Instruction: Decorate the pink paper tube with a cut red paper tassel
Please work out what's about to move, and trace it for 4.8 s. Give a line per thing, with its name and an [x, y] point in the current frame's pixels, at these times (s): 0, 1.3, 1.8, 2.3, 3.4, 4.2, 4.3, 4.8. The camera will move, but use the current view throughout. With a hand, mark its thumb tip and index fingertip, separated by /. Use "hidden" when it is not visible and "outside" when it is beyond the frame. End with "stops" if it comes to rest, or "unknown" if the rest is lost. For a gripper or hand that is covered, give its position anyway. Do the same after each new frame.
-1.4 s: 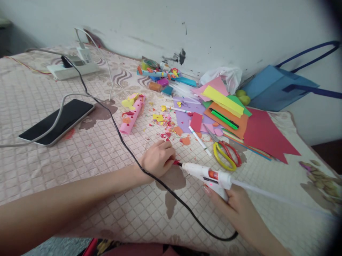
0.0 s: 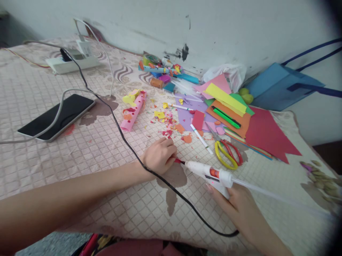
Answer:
white hot glue gun: [213, 176] [215, 175] [214, 175] [222, 175] [221, 159] [219, 156] stops
right hand: [209, 186]/[205, 186] [207, 185]/[202, 179] [206, 185]/[201, 178] [214, 186]/[217, 198] [218, 186]/[218, 185] [194, 176]/[181, 165] stops

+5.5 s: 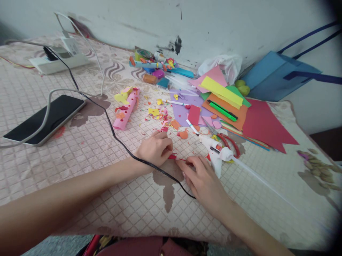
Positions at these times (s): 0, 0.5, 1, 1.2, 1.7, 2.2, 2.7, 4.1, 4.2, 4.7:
white hot glue gun: [215, 150] [215, 150] [215, 150] [215, 150] [215, 150] [215, 150] [215, 150] [215, 152] [215, 151] [213, 179]
left hand: [169, 150]/[170, 152] [170, 152]/[170, 155] [170, 148]/[172, 151] [168, 145]/[172, 148] [170, 151]/[172, 153] [170, 144]/[171, 145] [168, 142]/[172, 145] [172, 156]/[174, 156] stops
right hand: [187, 172]/[176, 161] [187, 173]/[176, 161] [187, 172]/[176, 161] [186, 172]/[176, 162] [186, 173]/[176, 162] [186, 173]/[177, 162] [186, 172]/[177, 160] [208, 166]/[215, 163] [206, 161]/[211, 161] [207, 186]/[211, 191]

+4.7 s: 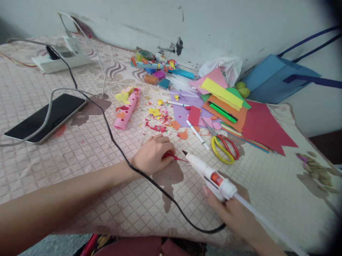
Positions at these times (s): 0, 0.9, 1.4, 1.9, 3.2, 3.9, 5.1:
white hot glue gun: [213, 180] [202, 183] [202, 182] [213, 178] [217, 162] [209, 180] [206, 177]
right hand: [206, 187]/[210, 192] [201, 190]/[202, 195] [200, 189]/[201, 192] [206, 183]/[210, 189] [207, 169]/[208, 169] [200, 190]/[204, 195] [199, 187]/[198, 184]

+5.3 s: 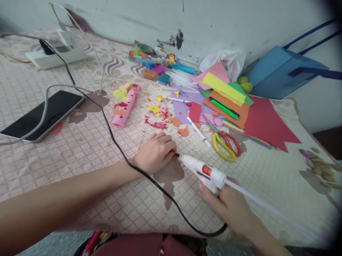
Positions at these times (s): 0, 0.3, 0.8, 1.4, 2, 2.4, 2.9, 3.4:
white hot glue gun: [206, 174] [208, 174] [219, 174] [218, 158] stops
left hand: [174, 151]/[174, 154] [174, 151]/[174, 154] [174, 151]/[173, 154] [172, 155]/[175, 156] [171, 161]/[172, 160] stops
right hand: [200, 184]/[198, 178] [201, 184]/[199, 181] [209, 181]/[210, 184] [226, 181]/[227, 179] [188, 174]/[176, 168] [185, 171]/[173, 166] [184, 171]/[173, 165] [187, 172]/[176, 162]

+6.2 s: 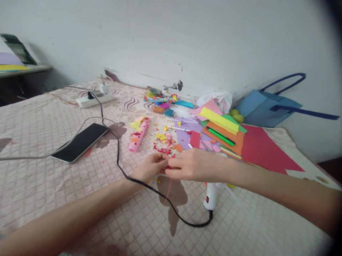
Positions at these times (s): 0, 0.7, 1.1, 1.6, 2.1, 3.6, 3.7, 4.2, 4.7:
red paper tassel with string: [169, 171] [183, 136] [185, 134] [188, 138] [191, 137] [188, 146] [187, 144] [186, 142] [184, 142]
left hand: [172, 161]/[169, 163] [171, 170]/[170, 166] [164, 178]/[167, 176] [159, 205]/[153, 211] [148, 239]/[151, 243] [190, 139]/[187, 141] [185, 138]/[183, 140] [148, 123]/[144, 120] [147, 124]/[145, 118]
right hand: [176, 169]/[174, 176] [184, 121]/[188, 124] [188, 117]/[192, 120] [191, 121]/[194, 123] [196, 121]/[198, 122] [194, 128]/[194, 132] [194, 128]/[194, 131] [191, 126]/[193, 130] [185, 127]/[187, 130]

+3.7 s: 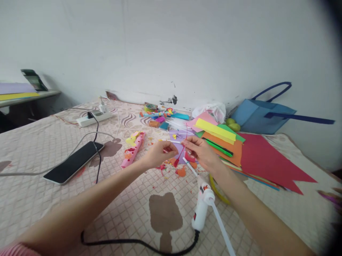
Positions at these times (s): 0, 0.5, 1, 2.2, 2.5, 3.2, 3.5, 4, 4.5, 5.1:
left hand: [176, 153]/[176, 155] [143, 139]/[139, 135] [141, 140]/[140, 133] [146, 148]/[148, 135] [146, 148]/[149, 135] [146, 147]/[149, 136] [146, 148]/[150, 136] [147, 150]/[151, 138] [148, 151]/[151, 139] [144, 149]/[146, 137]
right hand: [183, 142]/[185, 145] [181, 141]/[185, 144] [175, 141]/[179, 144] [171, 148]/[173, 150] [170, 148]/[172, 150] [171, 146]/[172, 149] [170, 147]/[168, 148] [167, 147]/[167, 149] [167, 148]/[167, 144] [165, 147]/[167, 141]

